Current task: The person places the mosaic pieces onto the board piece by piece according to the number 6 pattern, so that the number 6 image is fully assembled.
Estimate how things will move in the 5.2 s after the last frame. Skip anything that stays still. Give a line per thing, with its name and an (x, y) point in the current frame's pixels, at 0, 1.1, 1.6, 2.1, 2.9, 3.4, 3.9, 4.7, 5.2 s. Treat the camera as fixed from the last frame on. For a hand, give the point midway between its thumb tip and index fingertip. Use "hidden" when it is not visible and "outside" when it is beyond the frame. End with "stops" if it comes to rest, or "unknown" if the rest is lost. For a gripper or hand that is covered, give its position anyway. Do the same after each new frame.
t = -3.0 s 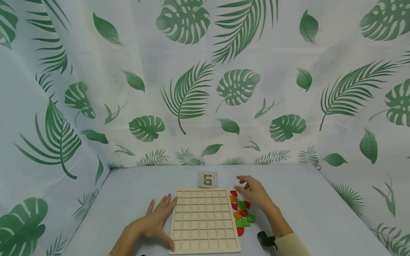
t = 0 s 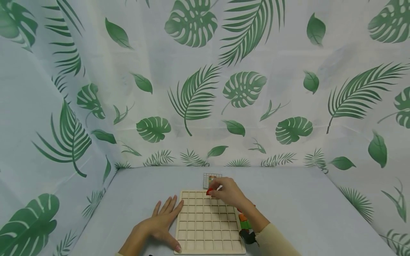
red quarter-circle mosaic piece: (209, 192) (200, 202) stops
right hand: (215, 191) (207, 200) (207, 201) (207, 202) (207, 201) (209, 200) (226, 187) (242, 188) (244, 192)

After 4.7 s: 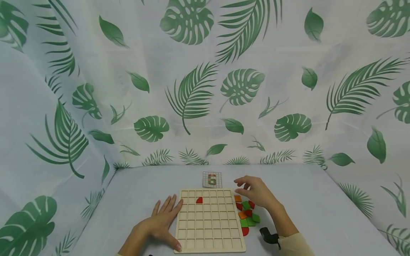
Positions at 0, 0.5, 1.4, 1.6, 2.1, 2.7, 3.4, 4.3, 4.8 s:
orange square mosaic piece: (238, 198) (238, 198) (237, 197) (237, 194) (229, 187) (213, 187) (207, 194) (206, 200) (206, 200)
right hand: (241, 186) (243, 190) (243, 199) (242, 195) (234, 186) (219, 185) (213, 193) (213, 197) (213, 198)

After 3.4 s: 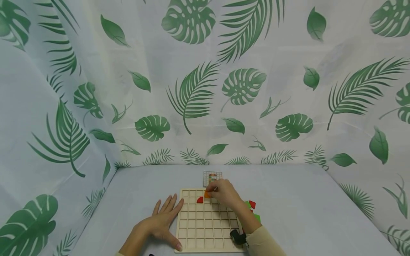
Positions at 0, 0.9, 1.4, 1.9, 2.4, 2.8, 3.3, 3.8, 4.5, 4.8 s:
right hand: (214, 192) (213, 196) (214, 198) (214, 198) (214, 195) (218, 190) (231, 188) (244, 193) (253, 212) (253, 213)

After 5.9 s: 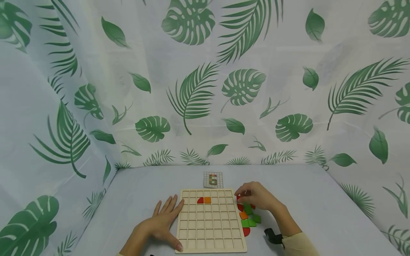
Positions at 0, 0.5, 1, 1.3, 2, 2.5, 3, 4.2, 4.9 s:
red quarter-circle mosaic piece: (239, 198) (227, 192) (217, 191) (216, 192) (216, 197) stops
right hand: (243, 198) (230, 191) (221, 189) (221, 189) (221, 194) (221, 196) (220, 198) (221, 198) (239, 194)

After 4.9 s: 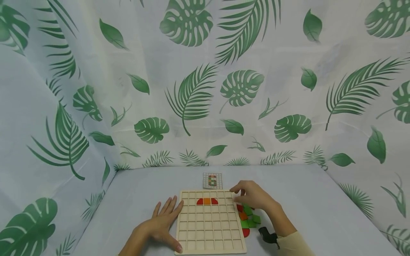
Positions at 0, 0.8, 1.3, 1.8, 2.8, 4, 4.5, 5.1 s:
green square mosaic piece: (257, 220) (257, 220) (256, 218) (256, 217) (251, 200) (216, 188) (208, 191) (203, 194)
right hand: (238, 195) (258, 209) (262, 216) (262, 218) (254, 199) (221, 189) (214, 191) (210, 196)

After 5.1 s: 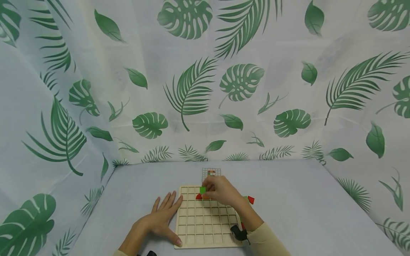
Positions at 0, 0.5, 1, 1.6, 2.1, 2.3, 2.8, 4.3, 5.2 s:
green square mosaic piece: (202, 190) (199, 196) (198, 201) stops
right hand: (209, 191) (206, 197) (204, 202) (205, 203) (206, 204) (206, 202) (216, 194) (244, 191) (247, 197)

